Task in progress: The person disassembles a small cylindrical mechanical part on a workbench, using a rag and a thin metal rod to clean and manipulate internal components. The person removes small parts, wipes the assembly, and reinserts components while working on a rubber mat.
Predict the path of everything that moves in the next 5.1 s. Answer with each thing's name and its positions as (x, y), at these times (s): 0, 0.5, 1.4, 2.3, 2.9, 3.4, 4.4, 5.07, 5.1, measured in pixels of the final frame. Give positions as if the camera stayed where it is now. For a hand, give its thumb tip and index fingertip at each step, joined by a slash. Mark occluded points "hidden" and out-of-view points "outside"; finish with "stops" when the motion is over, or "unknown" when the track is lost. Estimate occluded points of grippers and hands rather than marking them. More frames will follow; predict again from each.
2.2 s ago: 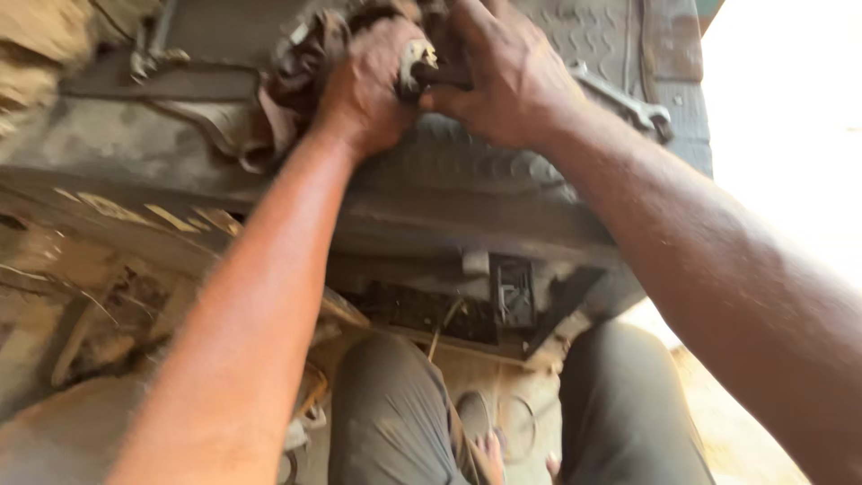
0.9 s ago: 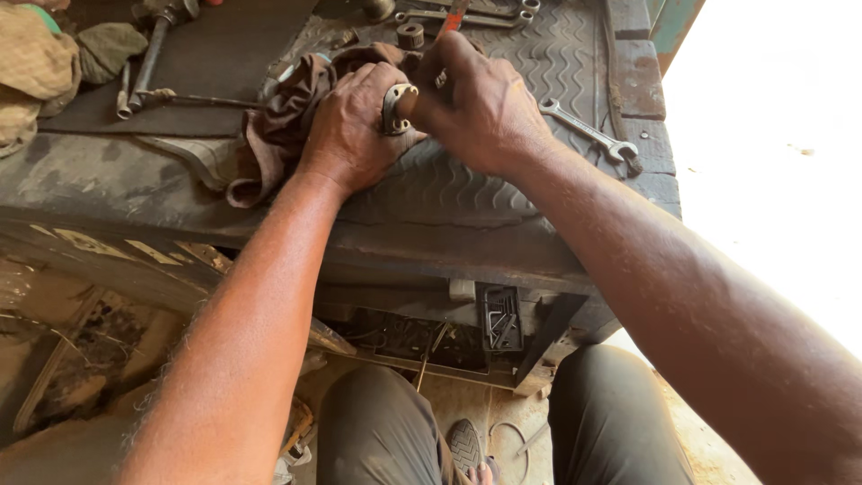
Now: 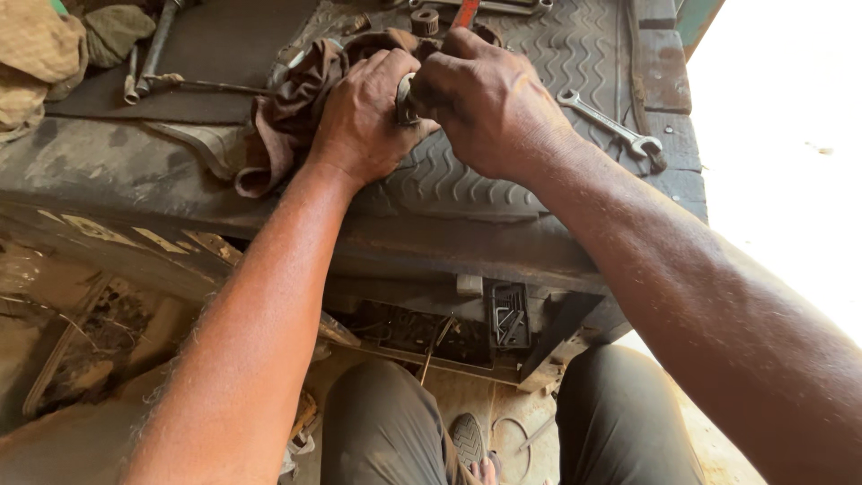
dark brown rag: (294, 105) (296, 102) (300, 86) (297, 91) (291, 89) (293, 91) (296, 97) stops
left hand: (442, 120)/(423, 72) (435, 111)/(420, 65) (438, 122)/(418, 74) (438, 123)/(422, 74) (439, 122)/(420, 74) (422, 115)/(416, 67) (442, 116)/(422, 71) stops
right hand: (428, 98)/(423, 89) (430, 103)/(427, 73) (538, 5)/(524, 20) (510, 79)/(494, 73) (463, 89)/(469, 68) (426, 100)/(433, 78) (460, 96)/(447, 48) (506, 63)/(479, 49) (508, 69)/(482, 52)

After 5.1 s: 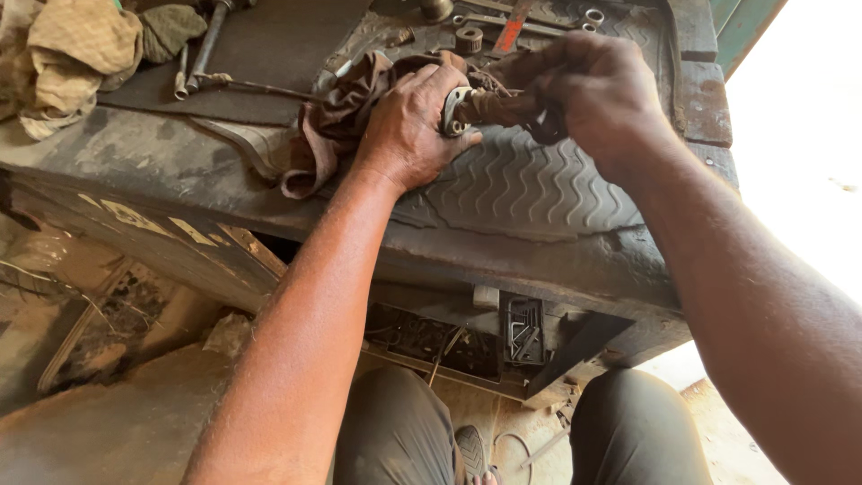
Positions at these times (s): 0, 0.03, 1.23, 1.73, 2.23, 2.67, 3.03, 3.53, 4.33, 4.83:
right hand: (545, 88)/(519, 73) (546, 93)/(521, 76) (503, 110)/(513, 80) (496, 104)/(499, 96) (504, 99)/(499, 77) (502, 98)/(525, 110) (501, 107)/(503, 87) (489, 108)/(509, 75) (485, 108)/(505, 52) (484, 118)/(494, 93)

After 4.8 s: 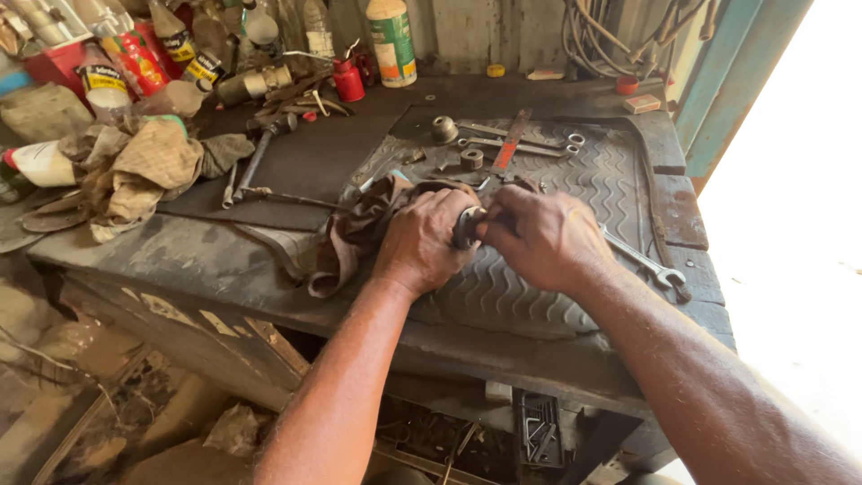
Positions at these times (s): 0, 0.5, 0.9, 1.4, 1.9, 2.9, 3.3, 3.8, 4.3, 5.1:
cylindrical metal part with holed flange: (466, 226) (460, 224) (457, 219) (443, 200) (428, 191) (443, 204) (465, 227) (419, 192) (454, 208) (459, 215)
dark brown rag: (366, 222) (359, 227) (365, 225) (362, 217) (358, 207) (358, 221) (366, 216) (351, 225) (361, 207) (361, 207)
left hand: (476, 239)/(470, 211) (469, 225)/(473, 203) (472, 233)/(466, 191) (454, 208)/(439, 188) (444, 201)/(419, 183) (455, 209)/(440, 183) (489, 247)/(479, 196) (437, 191)/(416, 166) (466, 219)/(453, 187) (476, 220)/(457, 190)
right hand: (484, 234)/(493, 211) (532, 211)/(531, 205) (549, 173)/(549, 169) (561, 160)/(566, 153) (668, 116)/(656, 130) (504, 229)/(511, 215) (491, 210)/(510, 200) (541, 172)/(549, 162) (558, 177)/(533, 191) (576, 243)/(564, 217)

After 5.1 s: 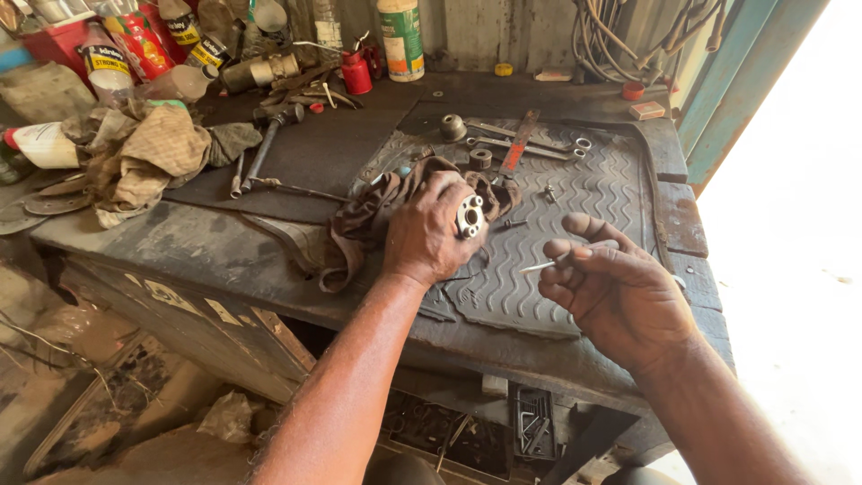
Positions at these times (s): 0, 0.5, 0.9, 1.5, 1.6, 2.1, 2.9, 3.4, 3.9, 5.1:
cylindrical metal part with holed flange: (469, 217) (478, 230) (478, 230) (485, 234) stops
thin metal rod: (544, 264) (525, 243) (513, 230) (512, 224) (511, 220) (516, 215) (504, 226) (505, 227) (504, 229) (507, 215)
left hand: (485, 223)/(468, 193) (500, 241)/(479, 215) (492, 234)/(476, 214) (493, 237)/(479, 219) stops
right hand: (586, 252)/(574, 225) (541, 220)/(550, 205) (540, 220)/(557, 191) (540, 214)/(560, 195) (537, 212)/(555, 194) (536, 207)/(558, 195) (526, 218)/(546, 202) (523, 221)/(541, 204) (524, 223)/(542, 205) (528, 210)/(547, 196)

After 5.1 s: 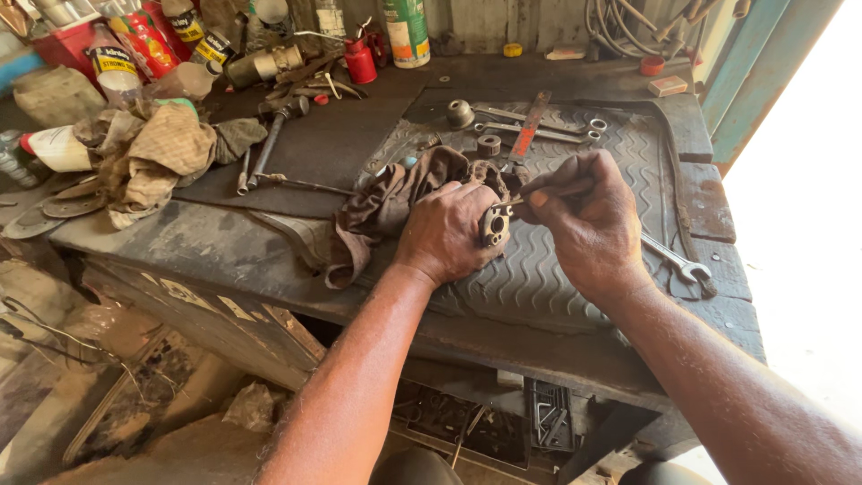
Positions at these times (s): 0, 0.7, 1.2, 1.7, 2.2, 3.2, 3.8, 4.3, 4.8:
cylindrical metal part with holed flange: (494, 224) (494, 225) (495, 224) (495, 224) (496, 225) (495, 222) (496, 223) (488, 211) (471, 202)
thin metal rod: (516, 202) (514, 206) (515, 212) (516, 208) (519, 207) (509, 218) (519, 211) (517, 213) (511, 202)
left hand: (504, 232)/(487, 211) (505, 233)/(487, 212) (506, 232)/(489, 212) (505, 234)/(487, 212) (505, 238)/(488, 212) (503, 233)/(488, 197) (503, 230)/(488, 203) (517, 230)/(482, 193) (511, 218)/(472, 189)
right hand: (537, 197)/(557, 180) (536, 200)/(556, 184) (534, 205)/(553, 189) (536, 206)/(555, 187) (538, 201)/(559, 182) (534, 224)/(544, 207) (535, 212)/(558, 190) (535, 195)/(549, 183) (534, 203)/(536, 192)

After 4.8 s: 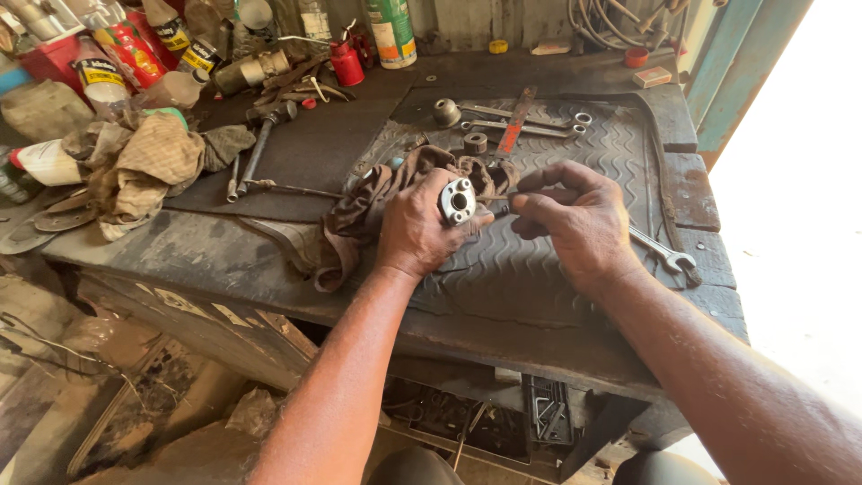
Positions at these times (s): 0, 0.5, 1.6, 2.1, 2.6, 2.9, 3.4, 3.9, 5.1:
cylindrical metal part with holed flange: (457, 201) (461, 204) (468, 209) (467, 209) (469, 210) (471, 211) (473, 216) (476, 217) (457, 196)
thin metal rod: (496, 199) (484, 226) (496, 213) (496, 214) (495, 214) (491, 216) (496, 214) (501, 214) hidden
left hand: (496, 216)/(457, 188) (497, 217)/(459, 189) (493, 221)/(466, 195) (495, 217)/(466, 195) (495, 219)/(466, 196) (494, 219)/(469, 198) (497, 229)/(471, 200) (499, 235)/(473, 201) (485, 203)/(451, 186)
right hand: (518, 200)/(520, 188) (505, 228)/(504, 220) (513, 216)/(512, 205) (511, 216)/(514, 207) (510, 213)/(511, 203) (502, 216)/(505, 203) (509, 213)/(514, 201) (523, 212)/(522, 207) (559, 217)/(542, 199)

